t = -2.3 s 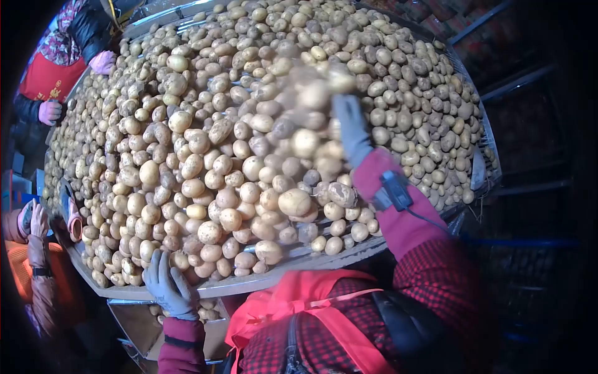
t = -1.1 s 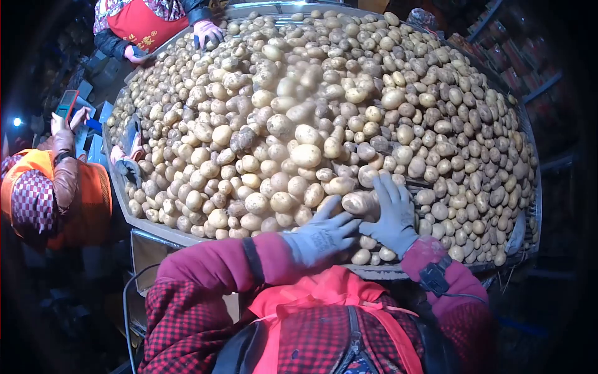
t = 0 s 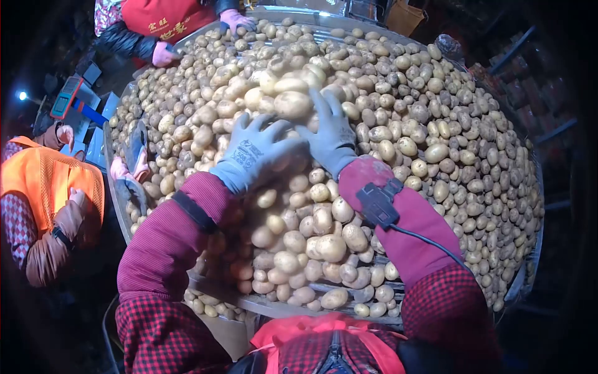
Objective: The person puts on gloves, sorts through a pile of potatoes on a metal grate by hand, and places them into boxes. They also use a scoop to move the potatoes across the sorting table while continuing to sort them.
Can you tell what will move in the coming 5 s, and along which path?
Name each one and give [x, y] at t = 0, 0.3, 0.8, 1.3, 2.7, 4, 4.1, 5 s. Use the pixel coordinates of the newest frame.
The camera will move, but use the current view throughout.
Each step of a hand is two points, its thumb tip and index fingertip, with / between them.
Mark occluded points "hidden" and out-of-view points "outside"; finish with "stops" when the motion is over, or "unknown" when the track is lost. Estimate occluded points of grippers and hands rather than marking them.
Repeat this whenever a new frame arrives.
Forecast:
damaged brown potato: hidden hidden hidden hidden [382, 197] [372, 195] stops
greenish-yellow oval potato: hidden hidden hidden hidden hidden [219, 221] [207, 240] [228, 262]
left hand: [281, 157]/[304, 139] [258, 123]/[264, 104] [246, 79]/[242, 65] [275, 75]/[278, 66] [267, 70]/[271, 55] [198, 248]/[209, 203] [184, 260]/[203, 229] [204, 265]/[231, 248]
right hand: [299, 131]/[313, 90] [302, 139]/[300, 99] [313, 145]/[316, 117] [313, 144]/[318, 116] [398, 185]/[368, 172] [390, 180]/[366, 166] [392, 177]/[365, 165] [392, 174]/[365, 164]

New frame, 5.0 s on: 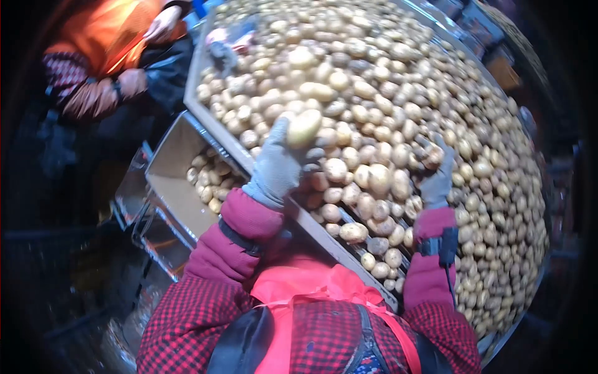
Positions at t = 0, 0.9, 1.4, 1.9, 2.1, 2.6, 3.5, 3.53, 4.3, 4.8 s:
damaged brown potato: [428, 155] [221, 213] [173, 275] hidden hidden hidden hidden hidden hidden hidden
greenish-yellow oval potato: [304, 128] [167, 244] [167, 324] [173, 304] [149, 275] hidden hidden hidden hidden hidden
left hand: [281, 118]/[314, 119] [175, 250]/[170, 239] [165, 334]/[164, 321] [169, 313]/[170, 303] [144, 284]/[147, 273] [115, 201]/[112, 196] [357, 235]/[389, 228] [361, 234]/[392, 228] [359, 109]/[384, 100] [375, 63]/[385, 57]
right hand: [452, 148]/[433, 134] [211, 185]/[208, 199] [168, 276]/[165, 272] [180, 284]/[182, 282] [175, 257]/[179, 256] [200, 231]/[206, 226] [390, 250]/[416, 225] [390, 249]/[417, 224] [396, 122]/[417, 96] [397, 100]/[414, 78]

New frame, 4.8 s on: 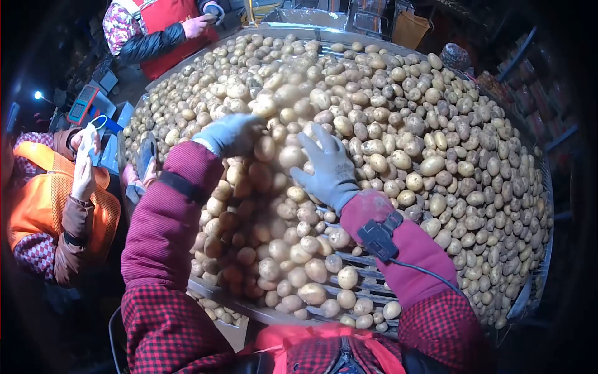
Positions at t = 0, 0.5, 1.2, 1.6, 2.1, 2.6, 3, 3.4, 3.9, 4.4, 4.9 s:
white plastic scoop: [521, 299] [521, 299] [521, 299] [521, 299] [521, 299] [521, 299] [521, 299] [521, 299] [521, 299] [525, 297] [555, 251]
pale blemished potato: hidden hidden [167, 244] [166, 253] [179, 314] [190, 366] hidden hidden hidden hidden hidden
left hand: [258, 142]/[266, 125] [300, 116]/[293, 105] [148, 227]/[167, 221] [145, 236]/[164, 230] [164, 314]/[166, 295] [183, 364]/[176, 362] [212, 318]/[195, 305] [292, 281]/[298, 262] [287, 271]/[292, 255] [288, 272]/[289, 254] [286, 273]/[297, 255]
right hand: [296, 171]/[301, 136] [299, 167]/[309, 130] [297, 162]/[310, 129] [300, 157]/[317, 124] [307, 146]/[329, 114] [310, 141]/[331, 113] [317, 227]/[319, 194] [399, 294]/[405, 274] [451, 324]/[465, 314] [512, 308]/[516, 305] [540, 318]/[546, 309]

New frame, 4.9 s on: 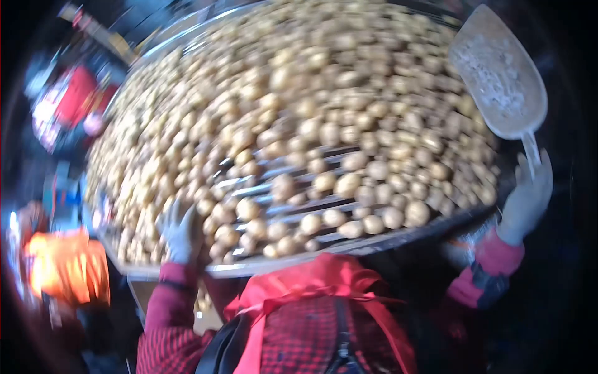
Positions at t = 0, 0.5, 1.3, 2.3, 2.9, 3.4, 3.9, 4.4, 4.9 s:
white plastic scoop: [500, 79] [279, 120] [245, 129] [253, 130] [248, 134] [243, 154] [237, 176] [239, 167] [235, 174]
small yellow potato: hidden hidden hidden hidden [147, 188] [167, 312] [214, 363] [235, 365] outside
left hand: [196, 226]/[193, 208] [186, 219]/[185, 205] [171, 159]/[169, 140] [162, 118]/[160, 114] [146, 189]/[144, 175] [167, 314]/[159, 307] [216, 359]/[205, 367] [232, 370]/[235, 361] outside
right hand: [529, 162]/[533, 148] [357, 140]/[351, 124] [261, 190]/[261, 200] [269, 193]/[264, 193] [274, 201]/[265, 191] [270, 219]/[254, 202] [269, 227]/[252, 207] [272, 221]/[253, 203] [260, 222]/[250, 209]

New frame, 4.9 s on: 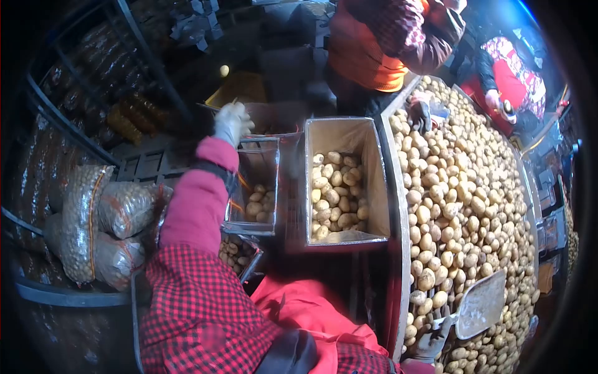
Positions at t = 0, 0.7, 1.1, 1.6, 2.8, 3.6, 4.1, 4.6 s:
smooth yellow potato: hidden hidden hidden hidden hidden hidden [505, 167] [347, 168]
left hand: [242, 107]/[242, 110] [430, 232]/[454, 223] [469, 228]/[482, 233] [496, 207]/[508, 210] [503, 234]/[507, 233] [498, 183]/[505, 169] [506, 168]/[505, 156] [343, 157]/[348, 155]
right hand: [445, 320]/[447, 306] [456, 319]/[448, 308] [453, 319]/[441, 318] [457, 315]/[445, 316] [463, 317]/[450, 315] [460, 317]/[448, 310] [463, 317]/[449, 308] [453, 319]/[448, 308]

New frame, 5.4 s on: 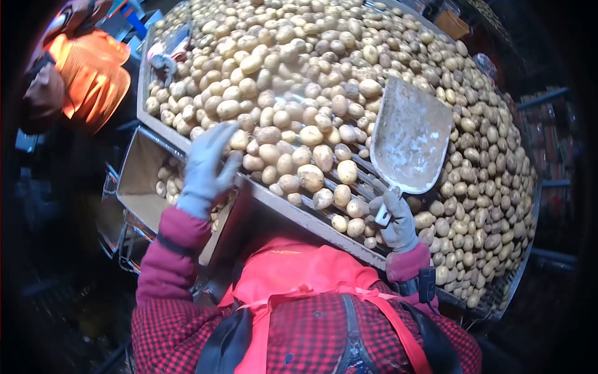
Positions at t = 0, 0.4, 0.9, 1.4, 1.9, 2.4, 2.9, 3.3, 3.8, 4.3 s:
white plastic scoop: [411, 137] [450, 157] [419, 125] [411, 123] [418, 121] [411, 119] [415, 115] [417, 122] [436, 113] [429, 114]
left hand: [234, 158]/[232, 127] [347, 118]/[362, 91] [325, 97]/[344, 81] [302, 43]/[313, 34] [323, 53]/[345, 39] [318, 20]/[329, 13] [307, 32]/[320, 21] [309, 74]/[317, 52] [295, 153]/[304, 126] [335, 139]/[348, 112]
right hand: [392, 194]/[374, 195] [417, 210]/[389, 221] [397, 205]/[383, 212] [391, 192]/[380, 204] [389, 199]/[380, 199] [382, 199]/[386, 197] [392, 189]/[384, 193] [394, 191]/[378, 197] [421, 163]/[402, 155] [347, 142]/[348, 125]

